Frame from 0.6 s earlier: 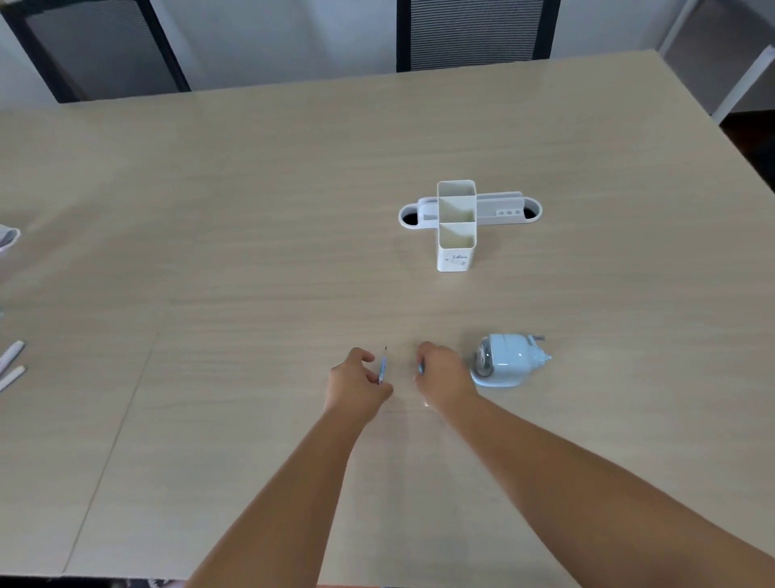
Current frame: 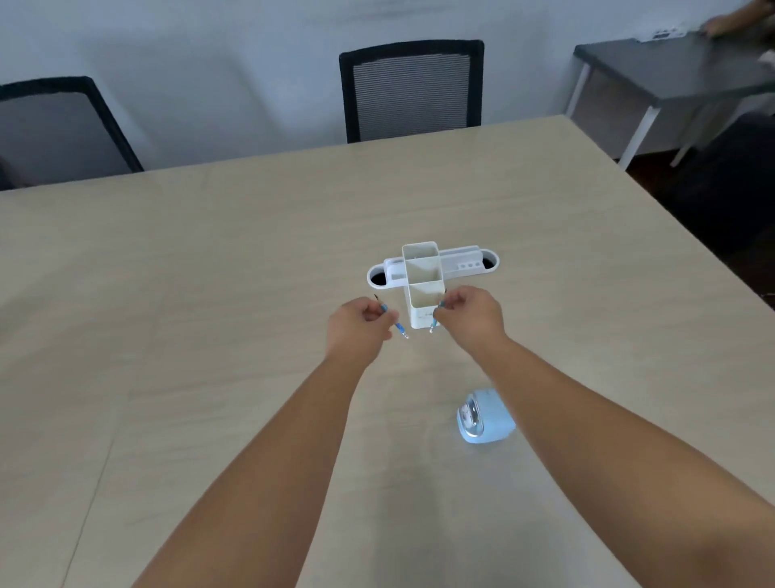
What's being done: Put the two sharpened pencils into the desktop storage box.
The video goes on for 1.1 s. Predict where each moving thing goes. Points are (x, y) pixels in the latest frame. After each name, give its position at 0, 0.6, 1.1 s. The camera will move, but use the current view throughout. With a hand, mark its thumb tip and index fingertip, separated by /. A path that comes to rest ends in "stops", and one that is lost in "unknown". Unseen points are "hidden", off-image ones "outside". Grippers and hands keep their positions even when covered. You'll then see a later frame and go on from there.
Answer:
blue pencil: (438, 315) (436, 289) (419, 302)
left hand: (394, 313)/(388, 318) (412, 300)/(413, 304) (395, 312)/(397, 307)
right hand: (439, 312)/(438, 307) (434, 291)/(434, 287) (434, 309)/(419, 305)

